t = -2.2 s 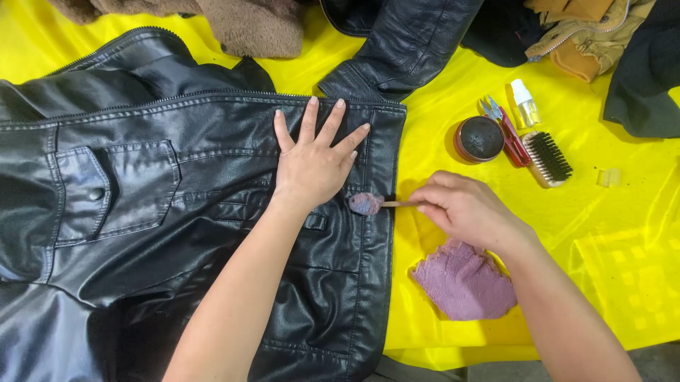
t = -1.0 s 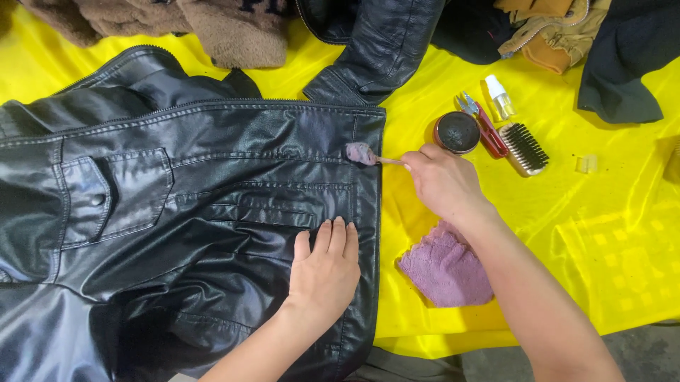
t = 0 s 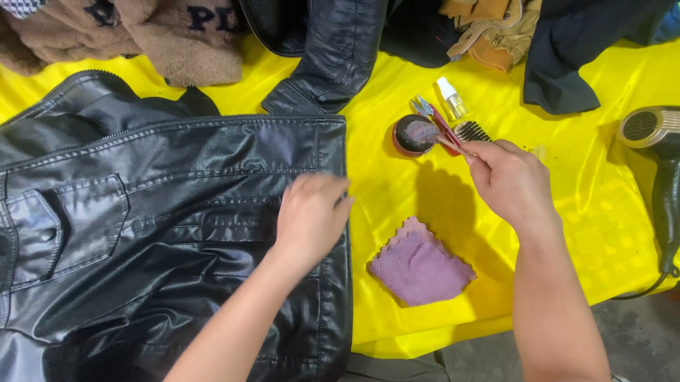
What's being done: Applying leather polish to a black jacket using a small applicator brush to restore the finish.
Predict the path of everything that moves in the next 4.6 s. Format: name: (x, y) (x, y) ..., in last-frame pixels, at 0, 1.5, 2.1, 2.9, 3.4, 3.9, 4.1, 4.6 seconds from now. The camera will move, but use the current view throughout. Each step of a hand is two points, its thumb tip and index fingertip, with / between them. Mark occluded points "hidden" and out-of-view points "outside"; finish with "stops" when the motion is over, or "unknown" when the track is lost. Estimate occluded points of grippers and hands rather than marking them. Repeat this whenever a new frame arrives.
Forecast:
cloth-tipped wooden applicator: (439, 139) (338, 189) (344, 208) (337, 172) (340, 209) (334, 178) (335, 183) (354, 209)
round tin of black polish: (413, 136) (277, 199) (274, 226) (275, 227) (276, 227) (279, 227) (279, 227) (302, 248)
left hand: (348, 199)/(347, 181) (295, 223)/(247, 163) (291, 249)/(250, 204) (291, 248)/(254, 203) (290, 248)/(250, 202) (293, 249)/(258, 203) (293, 248)/(255, 201) (313, 269)/(282, 219)
right hand: (473, 156)/(463, 145) (372, 202)/(359, 195) (376, 201)/(371, 201) (374, 173)/(363, 170) (373, 201)/(363, 203) (370, 180)/(361, 177) (366, 189)/(360, 184) (391, 210)/(378, 204)

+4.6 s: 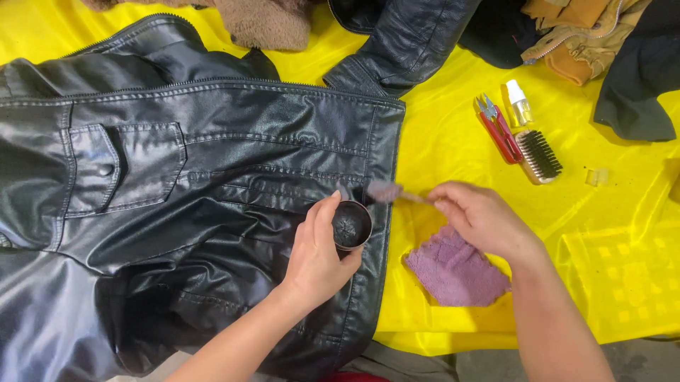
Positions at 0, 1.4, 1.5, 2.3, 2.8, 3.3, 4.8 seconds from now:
cloth-tipped wooden applicator: (401, 195) (370, 230) (371, 227) (410, 203) (408, 164) (418, 204) (416, 162)
round tin of black polish: (348, 224) (347, 224) (348, 223) (390, 270) (390, 271) (347, 185) (344, 182)
left hand: (353, 247)/(334, 191) (354, 243)/(326, 200) (355, 242)/(327, 200) (393, 291)/(385, 245) (391, 290)/(387, 250) (362, 211)/(319, 149) (354, 208)/(312, 149)
right hand: (440, 203)/(426, 195) (412, 234)/(403, 234) (413, 233)/(403, 230) (446, 210)/(435, 201) (445, 164)/(436, 162) (454, 209)/(447, 205) (448, 171)/(444, 169)

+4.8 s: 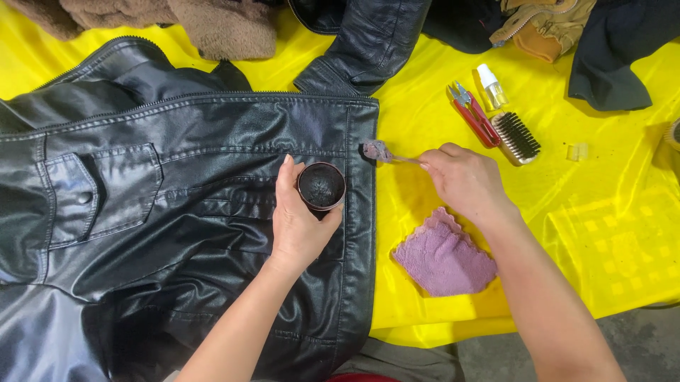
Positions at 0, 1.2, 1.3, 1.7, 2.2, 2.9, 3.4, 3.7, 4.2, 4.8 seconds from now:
cloth-tipped wooden applicator: (393, 158) (338, 193) (341, 182) (342, 186) (336, 191) (339, 193) (400, 191) (390, 177) (388, 158) (387, 177)
round tin of black polish: (321, 186) (320, 182) (320, 183) (321, 183) (321, 184) (320, 184) (372, 259) stops
left hand: (335, 211)/(284, 157) (337, 206)/(274, 162) (337, 206)/(275, 159) (338, 207)/(281, 159) (339, 206)/(281, 161) (339, 206)/(281, 160) (380, 281)/(361, 236) (379, 280)/(372, 239) (381, 280)/(369, 239) (380, 278)/(368, 234)
right hand: (425, 164)/(421, 162) (374, 200)/(364, 197) (378, 192)/(370, 186) (380, 190)/(372, 185) (372, 192)/(364, 189) (376, 190)/(366, 188) (435, 191)/(424, 185) (429, 174)/(413, 168) (422, 161)/(417, 156) (422, 181)/(417, 173)

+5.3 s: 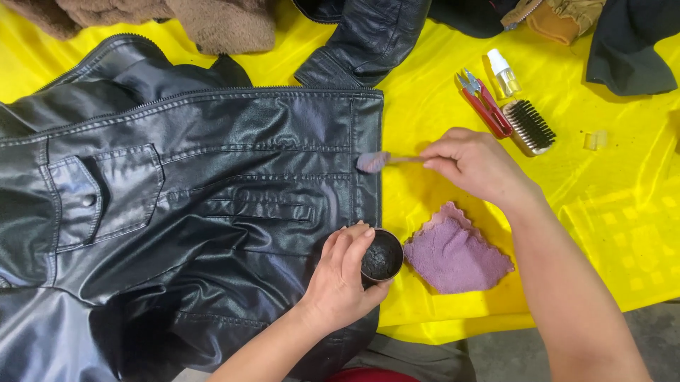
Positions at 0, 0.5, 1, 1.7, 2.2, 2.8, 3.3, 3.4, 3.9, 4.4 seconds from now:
cloth-tipped wooden applicator: (391, 160) (390, 158) (390, 154) (392, 182) (390, 188) (382, 151) (378, 198) (365, 205) (359, 220) (380, 164)
round tin of black polish: (379, 255) (379, 256) (380, 255) (379, 256) (380, 255) (380, 256) (342, 214) (343, 213) (338, 213) (366, 255)
left hand: (385, 275)/(372, 234) (385, 277)/(373, 234) (387, 278)/(374, 235) (386, 277)/(374, 236) (386, 278)/(373, 236) (385, 277)/(374, 236) (357, 240)/(313, 185) (358, 236)/(312, 185) (352, 234)/(304, 187) (377, 275)/(349, 232)
right hand: (427, 165)/(419, 154) (427, 163)/(417, 151) (428, 159)/(417, 148) (429, 181)/(421, 177) (427, 183)/(420, 180) (418, 152)/(411, 147) (418, 198)/(410, 193) (403, 202)/(394, 199) (396, 214)/(387, 213) (415, 165)/(406, 158)

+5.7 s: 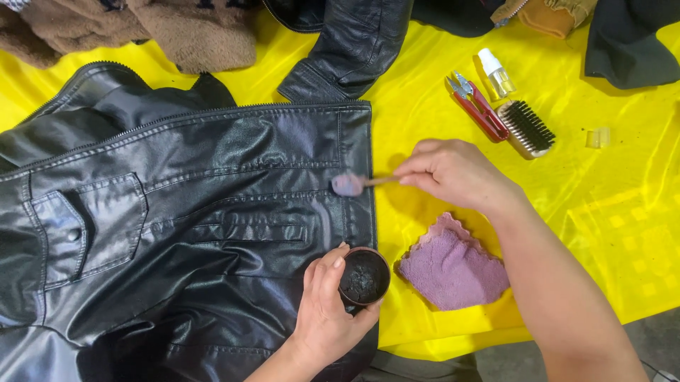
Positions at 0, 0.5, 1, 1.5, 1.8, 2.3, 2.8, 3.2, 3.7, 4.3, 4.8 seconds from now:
cloth-tipped wooden applicator: (367, 183) (373, 158) (372, 185) (367, 159) (373, 158) (376, 176) (385, 176) (393, 156) (388, 160) (344, 191) (342, 197)
round tin of black polish: (363, 277) (363, 277) (362, 277) (363, 277) (364, 276) (362, 274) (363, 274) (362, 275) (362, 275) (304, 200) (303, 193)
left hand: (376, 291)/(341, 261) (377, 296)/(345, 259) (375, 292)/(342, 260) (376, 293)/(345, 258) (376, 294)/(345, 256) (374, 290)/(342, 256) (374, 290)/(342, 256) (374, 291)/(342, 258) (375, 294)/(341, 254) (321, 211)/(262, 193) (317, 199)/(251, 196)
right hand: (405, 180)/(395, 176) (408, 161)/(399, 153) (408, 183)/(398, 176) (402, 163)/(396, 154) (408, 161)/(401, 152) (412, 179)/(399, 170) (422, 180)/(409, 171) (431, 160)/(422, 152) (426, 158)/(419, 152) (395, 185)/(383, 182) (391, 190)/(377, 191)

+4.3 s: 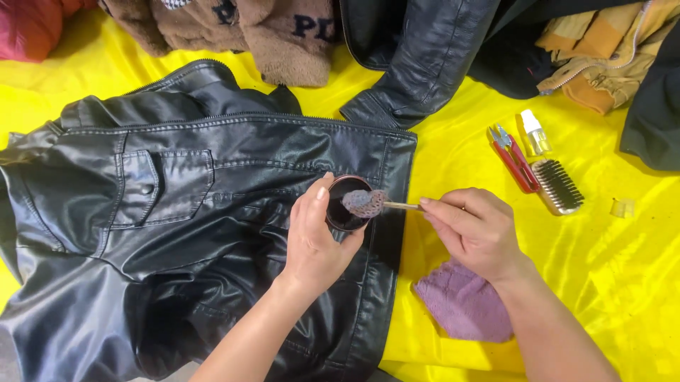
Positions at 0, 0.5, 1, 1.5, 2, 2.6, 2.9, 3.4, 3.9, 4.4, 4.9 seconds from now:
cloth-tipped wooden applicator: (384, 204) (381, 208) (384, 201) (430, 197) (417, 215) (422, 186) (422, 193) (427, 195) (433, 180) (404, 134) (387, 78)
round tin of black polish: (348, 203) (351, 196) (351, 191) (384, 261) (393, 279) (395, 280) stops
black leather garment with cuffed sleeve: (431, 55) (431, 55) (431, 55) (431, 55) (431, 55) (431, 55) (431, 55) (431, 55) (431, 55) (431, 55) (418, 20)
left hand: (358, 219)/(321, 186) (358, 207)/(314, 184) (357, 203)/(327, 191) (394, 284)/(386, 239) (398, 303)/(390, 258) (396, 301)/(392, 260) (396, 302)/(392, 261) (397, 302)/(393, 261) (397, 303)/(392, 261) (398, 301)/(392, 261) (400, 304)/(393, 267)
right hand: (431, 208)/(420, 203) (426, 212)/(414, 209) (427, 212)/(417, 203) (468, 208)/(461, 199) (455, 219)/(443, 210) (460, 193)/(453, 187) (459, 203)/(452, 194) (462, 199)/(457, 191) (469, 186)/(467, 181) (429, 149)/(432, 153) (410, 90)/(419, 87)

